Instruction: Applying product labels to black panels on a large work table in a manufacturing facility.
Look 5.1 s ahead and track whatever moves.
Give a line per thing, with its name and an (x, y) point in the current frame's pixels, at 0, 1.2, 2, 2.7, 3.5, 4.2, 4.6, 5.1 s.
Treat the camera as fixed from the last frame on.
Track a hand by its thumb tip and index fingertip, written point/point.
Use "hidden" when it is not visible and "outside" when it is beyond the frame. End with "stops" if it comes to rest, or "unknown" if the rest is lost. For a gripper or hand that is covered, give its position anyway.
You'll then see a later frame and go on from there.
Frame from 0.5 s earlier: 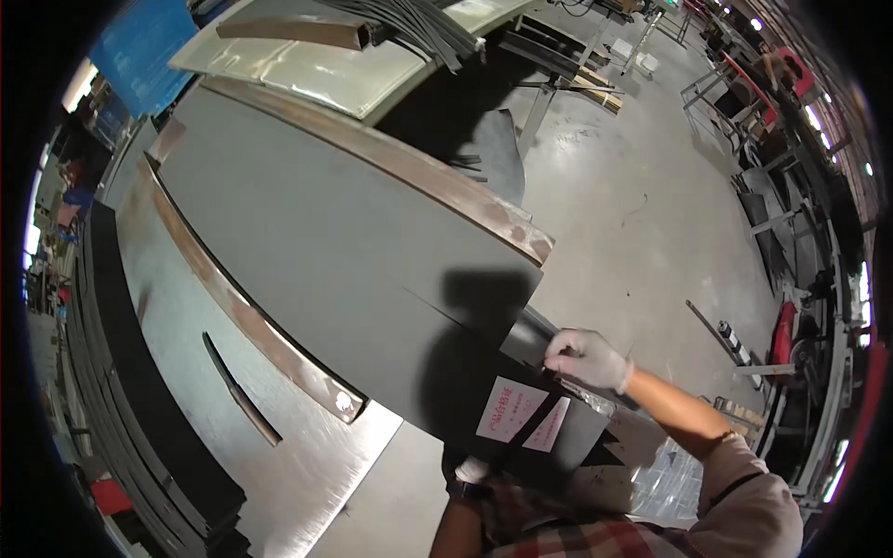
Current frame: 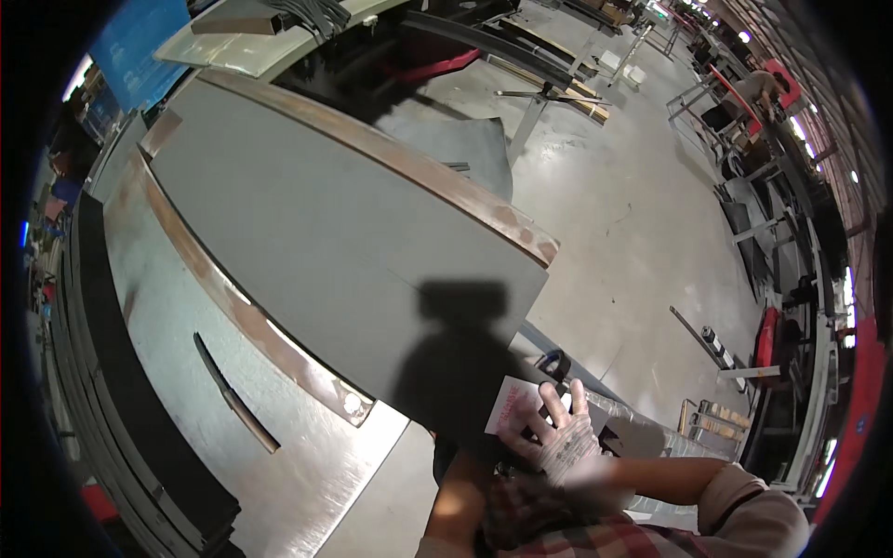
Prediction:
stack of dark gray panels with label: (356, 318) (368, 332) (402, 343) (408, 353) (451, 376) (477, 395) (470, 395) (492, 401)
metal utility knife: hidden hidden hidden (495, 465) hidden hidden (485, 491) (509, 463)
left hand: (503, 412)/(506, 401) (540, 457)/(501, 420) (503, 438)/(501, 420) (478, 435)/(474, 458) (522, 417)/(468, 402) (502, 438)/(507, 428) (456, 484)/(493, 481) (502, 430)/(482, 427)
right hand: (523, 477)/(503, 437) (550, 412)/(557, 373) (545, 375)/(542, 369) (553, 435)/(543, 423) (534, 405)/(544, 365) (548, 385)/(534, 370) (535, 483)/(532, 432) (576, 357)/(581, 354)

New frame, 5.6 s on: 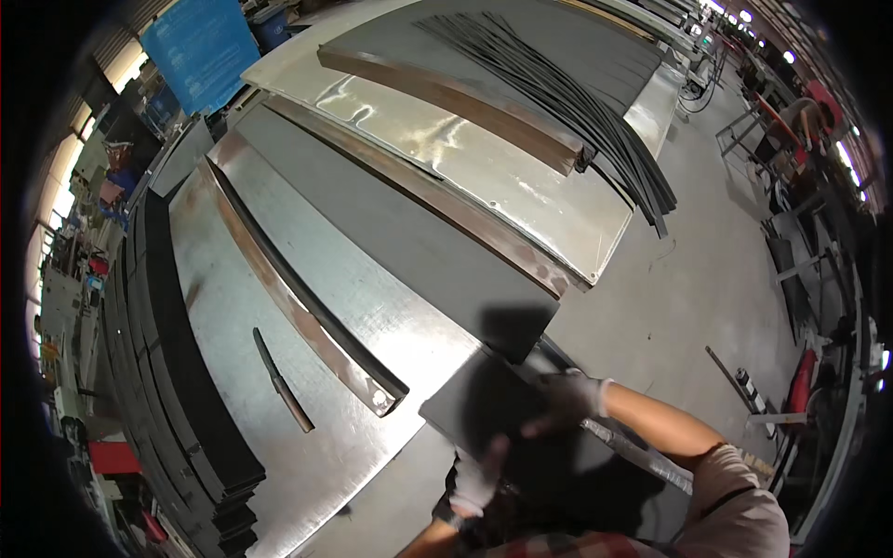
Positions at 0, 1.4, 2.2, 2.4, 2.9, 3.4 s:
stack of dark gray panels with label: (544, 458) (554, 484) (562, 476) stops
roll of tape: hidden hidden (633, 339) (631, 253) (590, 101) (590, 101)
metal utility knife: hidden hidden hidden (402, 387) (461, 204) (517, 51)
left hand: (507, 444)/(495, 429) (485, 456)/(490, 456) (534, 413)/(534, 403) (389, 402)/(363, 388) (264, 314)/(240, 297) (520, 156)/(517, 137)
right hand: (532, 435)/(535, 389) (529, 459)/(538, 432) (578, 370)/(573, 360) (592, 280)/(600, 249) (576, 220)/(587, 192) (602, 406)/(612, 388)

